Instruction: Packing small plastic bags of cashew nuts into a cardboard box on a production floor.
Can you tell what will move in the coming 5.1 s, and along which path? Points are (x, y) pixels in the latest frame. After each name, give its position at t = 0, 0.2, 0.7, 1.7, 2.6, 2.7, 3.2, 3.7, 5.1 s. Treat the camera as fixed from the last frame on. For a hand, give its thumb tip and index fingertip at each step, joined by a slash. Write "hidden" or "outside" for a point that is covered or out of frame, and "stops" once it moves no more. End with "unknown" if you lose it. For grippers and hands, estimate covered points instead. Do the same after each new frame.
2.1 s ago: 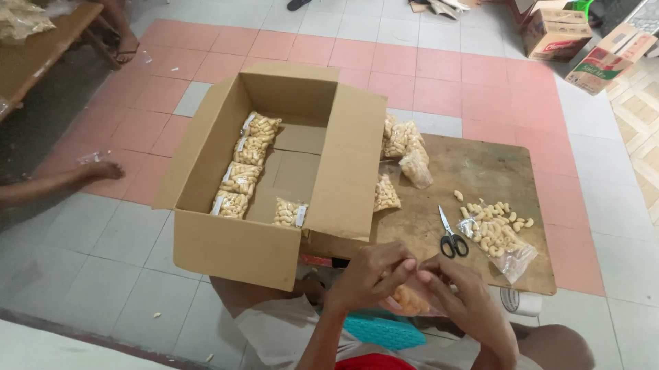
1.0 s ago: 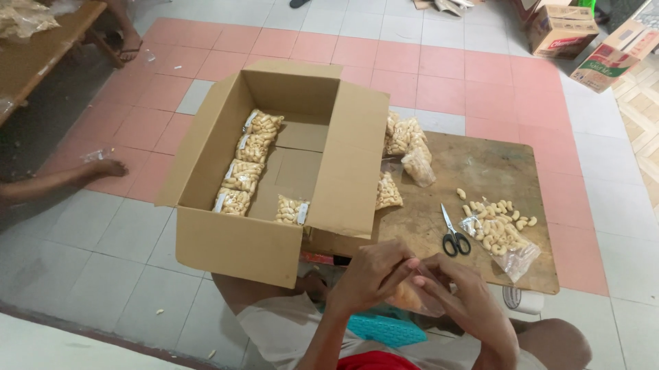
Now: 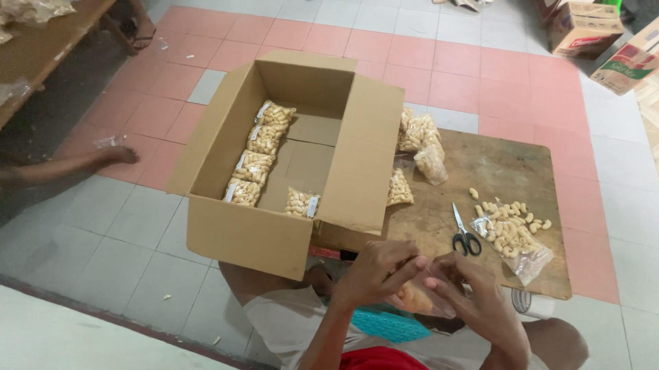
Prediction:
small clear zip bag of cashews with white label: (415, 296) (414, 293) (414, 297) (415, 295) (418, 311) (417, 309) (418, 308) (411, 306) (411, 304)
left hand: (423, 260)/(409, 267) (423, 264)/(400, 272) (427, 269)/(412, 276) (423, 266)/(417, 268) (434, 291)/(411, 285) (435, 289)/(410, 281) (432, 285)/(411, 291) (418, 282)/(394, 288) (423, 284)/(396, 289)
right hand: (427, 280)/(429, 273) (423, 277)/(425, 277) (429, 277)/(443, 298) (424, 281)/(437, 298) (427, 295)/(423, 293) (428, 293)/(421, 291) (425, 295)/(437, 307) (421, 299)/(437, 314) (415, 307)/(414, 277)

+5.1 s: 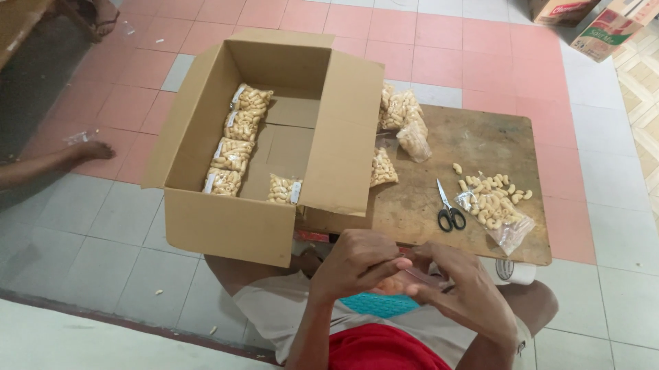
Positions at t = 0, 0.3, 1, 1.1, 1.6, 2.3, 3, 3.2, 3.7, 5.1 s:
small clear zip bag of cashews with white label: (398, 283) (399, 285) (398, 274) (397, 274) (401, 287) (391, 284) (384, 272) (402, 270) (414, 280) (413, 285)
left hand: (409, 263)/(383, 269) (410, 262)/(397, 268) (400, 255)/(385, 260) (413, 265)/(393, 267) (411, 272)/(396, 272) (387, 253)/(372, 263) (369, 243)/(357, 257) (409, 254)/(380, 262) (418, 258)/(421, 254) (421, 262)/(403, 268)
right hand: (403, 286)/(402, 255) (411, 271)/(412, 278) (417, 300)/(414, 261) (411, 281)/(411, 264) (416, 282)/(414, 286) (429, 289)/(429, 297) (446, 286)/(435, 289) (427, 298)/(430, 258) (425, 270)/(424, 270) (424, 280)/(422, 258)

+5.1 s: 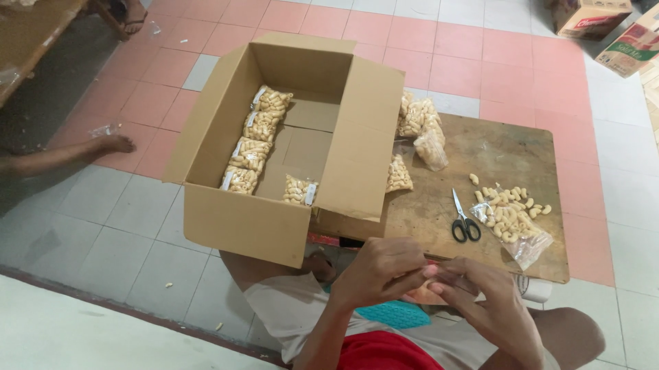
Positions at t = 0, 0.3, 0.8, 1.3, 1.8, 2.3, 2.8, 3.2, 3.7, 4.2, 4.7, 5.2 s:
left hand: (433, 271)/(414, 276) (431, 270)/(404, 276) (433, 268)/(413, 278) (427, 268)/(417, 267) (425, 263)/(402, 273) (419, 261)/(415, 264) (430, 265)/(406, 277) (429, 271)/(406, 273) (429, 269)/(404, 281) (430, 268)/(417, 281) (424, 278)/(406, 278) (430, 272)/(402, 283)
right hand: (434, 289)/(433, 267) (432, 283)/(439, 292) (438, 283)/(438, 274) (439, 276)/(429, 271) (432, 275)/(430, 267) (436, 272)/(434, 282) (429, 278)/(428, 271) (430, 277)/(427, 280) (430, 283)/(427, 279) (443, 276)/(441, 293) (438, 281)/(438, 287) (429, 284)/(424, 270)

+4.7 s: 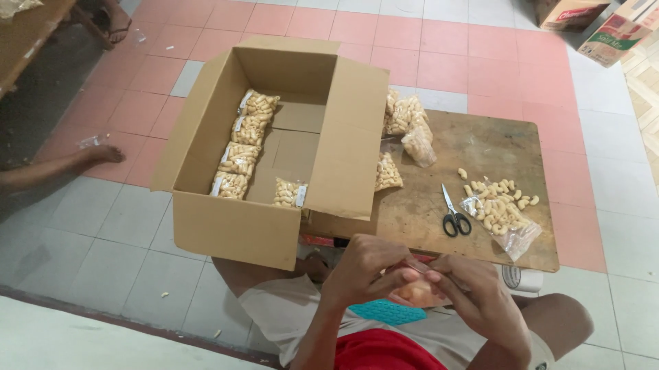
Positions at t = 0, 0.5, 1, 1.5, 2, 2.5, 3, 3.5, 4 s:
left hand: (414, 274)/(399, 275) (421, 268)/(395, 280) (419, 268)/(418, 267) (419, 272)/(414, 269) (426, 271)/(412, 268) (422, 270)/(423, 274) (421, 277)/(413, 272) (423, 272)/(416, 270) (420, 269)/(421, 277)
right hand: (430, 277)/(431, 282) (422, 280)/(416, 266) (432, 276)/(430, 281) (428, 280)/(424, 280) (429, 284)/(427, 271) (433, 279)/(427, 283) (434, 280)/(436, 287) (426, 282)/(423, 275) (422, 281)/(421, 285)

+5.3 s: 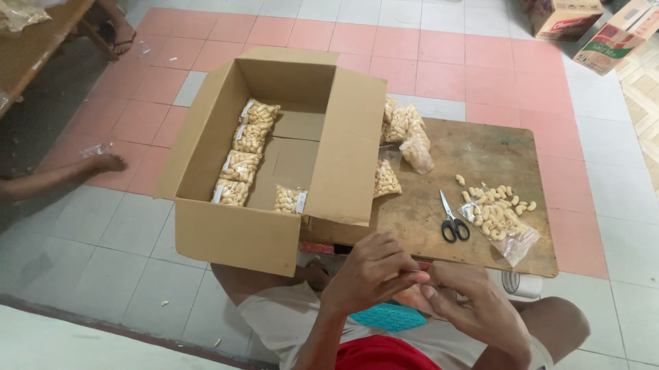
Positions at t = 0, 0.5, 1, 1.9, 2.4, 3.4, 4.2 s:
small clear zip bag of cashews with white label: (414, 297) (420, 305) (412, 302) (414, 304) (416, 312) (392, 297) (380, 294)
left hand: (427, 280)/(410, 275) (437, 285)/(420, 281) (430, 273)/(396, 280) (419, 270)/(404, 284) (427, 287)/(406, 289) (389, 269)/(370, 275) (365, 265)/(357, 275)
right hand: (424, 285)/(443, 301) (429, 282)/(445, 299) (415, 287)/(430, 293) (418, 285)/(424, 295) (421, 292)/(436, 307) (414, 298)/(431, 308) (423, 308)/(441, 318)

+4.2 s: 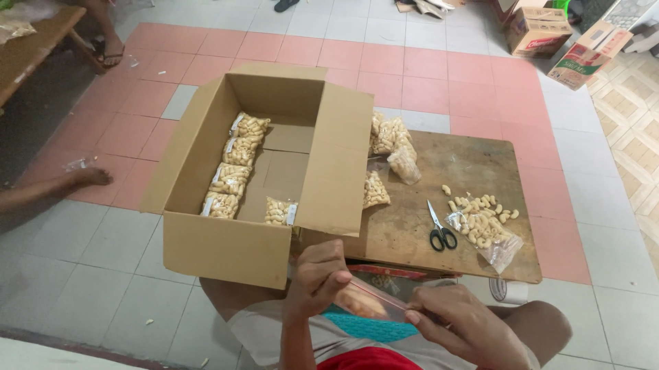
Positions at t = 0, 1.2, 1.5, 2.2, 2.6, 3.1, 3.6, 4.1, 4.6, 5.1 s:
small clear zip bag of cashews with white label: (366, 301) (408, 266) (416, 264) (402, 259) (390, 253) (373, 237) (394, 247) (413, 248) (401, 249) (384, 242)
left hand: (349, 272)/(342, 283) (413, 300)/(401, 262) (423, 305)/(405, 258) (418, 290)/(380, 261) (388, 272)/(366, 259) (351, 243)/(349, 240) (358, 245)/(382, 211) (381, 260)/(398, 226) (357, 240)/(386, 244) (351, 231)/(365, 237)
right hand: (407, 314)/(425, 323) (438, 256)/(446, 252) (430, 229)/(449, 229) (392, 233)/(380, 222) (378, 227)/(375, 225) (384, 277)/(375, 220) (422, 258)/(403, 240) (454, 251)/(416, 242) (439, 250)/(405, 263) (411, 237)/(423, 200)

